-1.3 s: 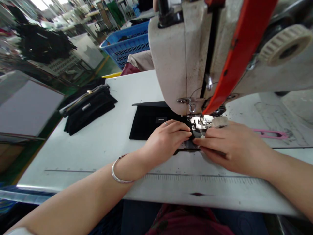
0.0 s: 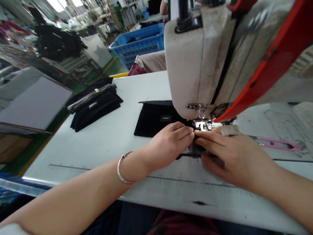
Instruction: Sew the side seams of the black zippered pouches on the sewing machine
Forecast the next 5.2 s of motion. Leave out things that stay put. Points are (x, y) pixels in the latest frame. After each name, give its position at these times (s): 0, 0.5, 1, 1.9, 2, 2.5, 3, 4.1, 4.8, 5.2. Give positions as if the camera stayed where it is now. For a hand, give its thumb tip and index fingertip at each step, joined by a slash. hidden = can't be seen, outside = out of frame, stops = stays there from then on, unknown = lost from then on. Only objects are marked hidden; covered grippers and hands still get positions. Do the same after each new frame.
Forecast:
black zippered pouch: (162, 120) (163, 120) (163, 120) (161, 110) (161, 109) (148, 121) (164, 174) (182, 178) (177, 155) (180, 158)
left hand: (191, 141)/(195, 139) (190, 143)/(197, 142) (192, 142)/(197, 143) (188, 126)/(193, 128) (188, 125)/(193, 127) (182, 128)/(183, 129) (179, 137)/(190, 136) (190, 146)/(197, 131) (177, 198)/(190, 181) (192, 219)/(207, 204)
right hand: (205, 152)/(196, 142) (207, 153)/(198, 144) (210, 151)/(200, 143) (205, 142)/(198, 135) (205, 142)/(197, 134) (204, 144)/(197, 137) (201, 151)/(192, 139) (209, 153)/(199, 146) (208, 215)/(195, 205) (214, 224)/(201, 221)

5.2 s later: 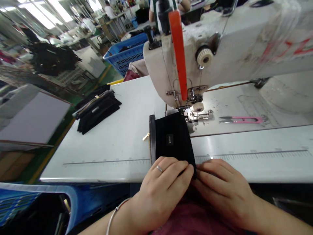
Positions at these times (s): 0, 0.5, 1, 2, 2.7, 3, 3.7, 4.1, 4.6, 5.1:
black zippered pouch: (172, 141) (172, 142) (173, 142) (174, 150) (167, 128) (167, 122) (164, 109) (162, 105) (161, 105) (159, 103)
left hand: (184, 181)/(195, 170) (187, 178)/(197, 173) (188, 178)/(197, 172) (186, 145)/(190, 133) (186, 153)/(188, 147) (180, 154)/(186, 153) (179, 129)/(184, 129) (179, 123)/(183, 124) (182, 124)/(185, 125) (180, 121)/(183, 121)
right hand: (201, 184)/(192, 184) (204, 189)/(192, 189) (204, 191)/(194, 190) (203, 182)/(192, 178) (195, 163)/(187, 164) (194, 154)/(186, 152) (189, 133)/(183, 129) (193, 131)/(189, 129) (191, 131)/(186, 129) (192, 128)/(188, 124)

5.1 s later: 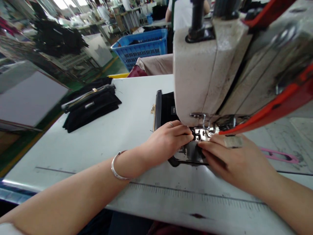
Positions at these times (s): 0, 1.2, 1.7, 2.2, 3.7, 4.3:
black zippered pouch: (168, 112) (167, 167) (169, 170) (169, 153) (159, 125) (158, 118)
left hand: (191, 141)/(194, 140) (186, 145)/(193, 145) (179, 148)/(196, 145) (190, 158)/(197, 145) (192, 150)/(193, 139) (188, 135)/(188, 133)
right hand: (204, 151)/(199, 145) (205, 152)/(198, 148) (210, 157)/(198, 152) (212, 154)/(199, 148) (216, 143)/(212, 140) (210, 141)/(215, 140)

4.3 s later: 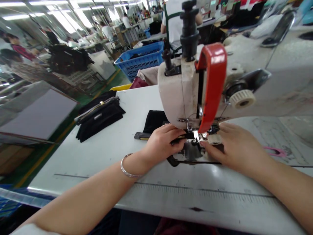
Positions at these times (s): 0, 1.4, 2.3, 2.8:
black zippered pouch: (157, 124) (160, 131) (160, 124) (159, 124)
left hand: (184, 137)/(185, 135) (189, 149)/(192, 148) (189, 137)/(190, 139) (189, 137)/(189, 139)
right hand: (205, 141)/(210, 140) (201, 152)/(194, 147) (203, 143)/(196, 142) (201, 142)/(194, 140)

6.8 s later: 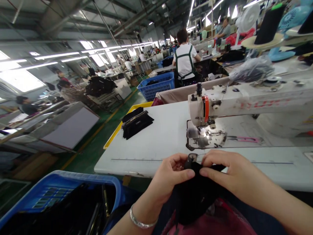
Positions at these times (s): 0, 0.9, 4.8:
black zippered pouch: (197, 191) (196, 187) (183, 143)
left hand: (196, 173)/(193, 162) (195, 170)/(191, 164) (195, 133)/(199, 133)
right hand: (199, 171)/(205, 177) (201, 169)/(208, 178) (207, 152)/(196, 142)

